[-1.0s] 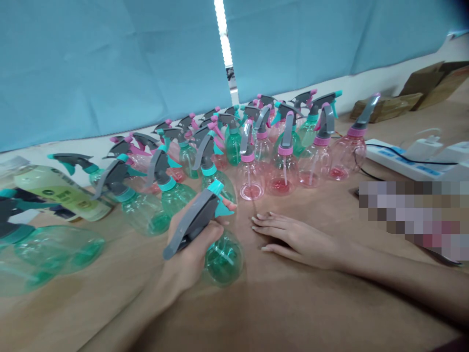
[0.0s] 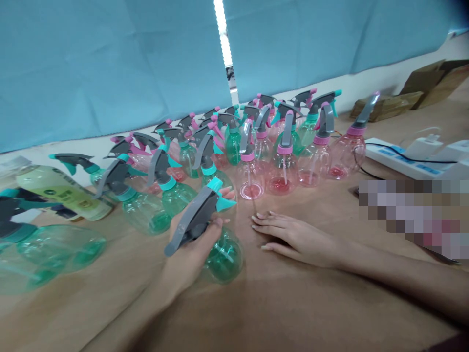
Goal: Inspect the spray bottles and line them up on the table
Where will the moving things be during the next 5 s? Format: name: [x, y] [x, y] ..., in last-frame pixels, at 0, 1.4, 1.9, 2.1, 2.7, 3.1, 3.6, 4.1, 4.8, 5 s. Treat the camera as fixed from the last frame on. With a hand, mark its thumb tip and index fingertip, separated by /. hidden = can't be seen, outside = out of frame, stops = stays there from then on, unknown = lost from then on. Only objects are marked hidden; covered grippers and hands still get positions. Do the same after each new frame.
green spray bottle with grey trigger head: [216, 238] [93, 299] [85, 252] [90, 243] [95, 233] [89, 226] stops
green spray bottle with grey trigger head: [136, 201] [136, 201] [136, 201] [136, 201] [141, 211] [142, 210] [131, 284] [222, 277] [218, 236] [218, 236]
left hand: [224, 217]/[219, 222] [93, 289]/[112, 273] [83, 245]/[89, 244] [87, 237]/[88, 225] [90, 228]/[85, 214] [71, 275]/[42, 247] [119, 306]/[110, 246] [237, 253]/[236, 224] [232, 218]/[237, 188] [232, 220]/[237, 190]
right hand: [265, 249]/[250, 227] [254, 249]/[246, 238] [127, 240]/[133, 213] [120, 234]/[128, 196] [122, 229]/[131, 187] [128, 229]/[141, 192] [130, 315]/[139, 267] [201, 329]/[206, 254] [257, 244]/[247, 224] [259, 242]/[246, 226]

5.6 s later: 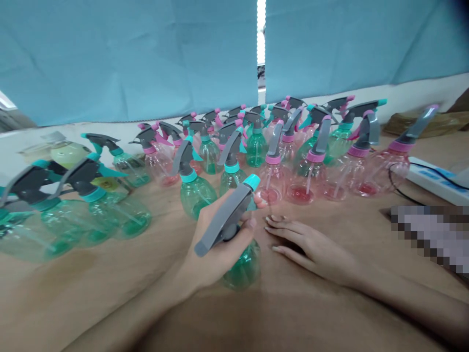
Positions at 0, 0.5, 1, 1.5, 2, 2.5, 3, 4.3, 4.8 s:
left hand: [256, 218]/[256, 214] [257, 216]/[259, 214] [254, 213]/[252, 219] [245, 216]/[245, 218] [249, 216]/[251, 221] [250, 216]/[252, 198] [244, 218]/[253, 209] [244, 216]/[239, 223] [245, 214]/[253, 200]

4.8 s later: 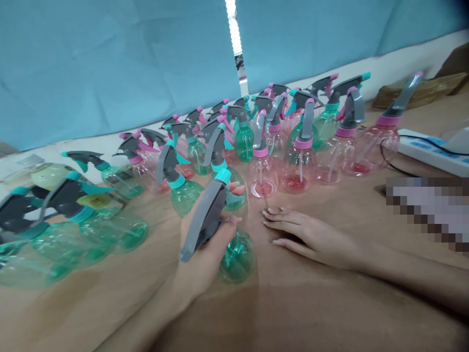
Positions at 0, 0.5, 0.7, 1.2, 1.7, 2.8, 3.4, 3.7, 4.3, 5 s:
left hand: [234, 215]/[241, 199] [233, 220]/[241, 202] [232, 221]/[239, 200] [232, 220]/[239, 216] [233, 221]/[244, 204] [237, 217]/[248, 186] [235, 222]/[246, 203] [233, 227]/[245, 212] [232, 228]/[241, 216] [235, 228]/[249, 202]

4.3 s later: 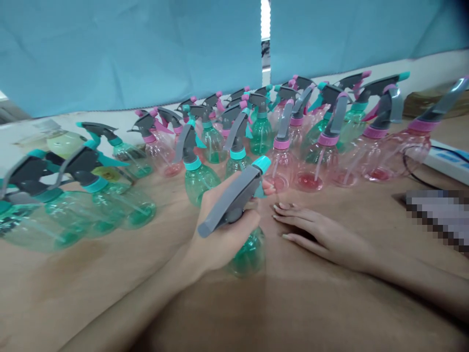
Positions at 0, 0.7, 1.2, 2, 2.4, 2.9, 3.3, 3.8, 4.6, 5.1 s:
green spray bottle with grey trigger head: [241, 225] [241, 224] [241, 224] [241, 225] [240, 223] [243, 228] [239, 237] [207, 242] [155, 198] [156, 186]
left hand: [252, 213]/[264, 201] [256, 212]/[272, 188] [259, 210]/[267, 196] [253, 212]/[258, 206] [258, 206]/[257, 202] [276, 210]/[266, 169] [275, 242]/[251, 179] [220, 254]/[209, 223] [163, 200]/[140, 181] [163, 186]/[146, 171]

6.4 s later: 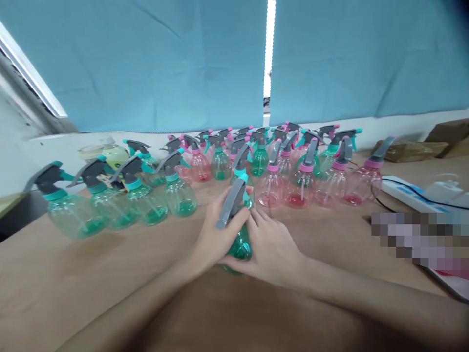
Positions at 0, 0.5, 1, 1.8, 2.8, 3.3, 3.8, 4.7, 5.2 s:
left hand: [249, 209]/[253, 192] [247, 206]/[257, 190] [244, 210]/[255, 201] [244, 214]/[256, 200] [247, 212]/[246, 209] [246, 210]/[256, 198] [244, 211]/[254, 206] unknown
right hand: [219, 259]/[235, 223] [268, 247]/[260, 223] [276, 240]/[265, 224] unknown

